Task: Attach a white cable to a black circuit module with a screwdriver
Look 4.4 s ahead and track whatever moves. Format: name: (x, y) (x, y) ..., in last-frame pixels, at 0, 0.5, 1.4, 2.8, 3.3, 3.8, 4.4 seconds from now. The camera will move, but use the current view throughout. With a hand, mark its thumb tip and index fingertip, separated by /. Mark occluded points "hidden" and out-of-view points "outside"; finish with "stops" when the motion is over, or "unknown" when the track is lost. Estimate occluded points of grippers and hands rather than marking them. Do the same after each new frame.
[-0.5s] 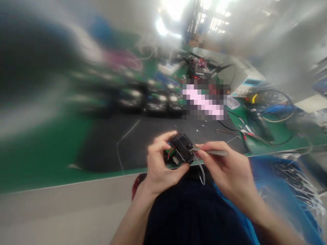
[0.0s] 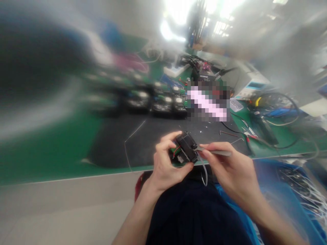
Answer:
black circuit module: (185, 148) (186, 149) (184, 144) (192, 132) (199, 133) (201, 141) (198, 141)
white cable: (205, 171) (206, 174) (205, 163) (223, 178) (232, 190) (234, 208) (235, 215)
small flat silver wrench: (215, 152) (215, 148) (225, 135) (215, 137) stops
left hand: (190, 162)/(175, 149) (191, 161)/(176, 148) (193, 157)/(174, 142) (222, 174)/(205, 137) (227, 183)/(209, 139) (218, 200)/(209, 137) (220, 202)/(210, 137)
right hand: (205, 155)/(206, 149) (206, 155)/(208, 149) (222, 136)/(223, 131) (250, 218)/(236, 221) (265, 240)/(241, 232) outside outside

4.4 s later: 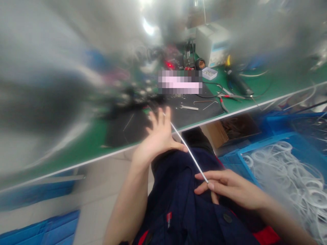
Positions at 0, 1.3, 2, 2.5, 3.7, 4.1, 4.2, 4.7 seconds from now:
black circuit module: (155, 112) (153, 111) (154, 109) (154, 112) (151, 112) (136, 100) (122, 94) (159, 118)
white cable: (190, 152) (190, 155) (192, 155) (191, 156) (182, 136) (148, 123) (125, 121) (129, 147)
left hand: (187, 150)/(167, 108) (187, 152)/(167, 109) (186, 147)/(166, 107) (185, 151)/(167, 108) (160, 119)/(146, 102) (127, 105)/(137, 85) (116, 93)/(133, 80) (149, 117)/(163, 102)
right hand: (209, 184)/(196, 178) (214, 192)/(200, 183) stops

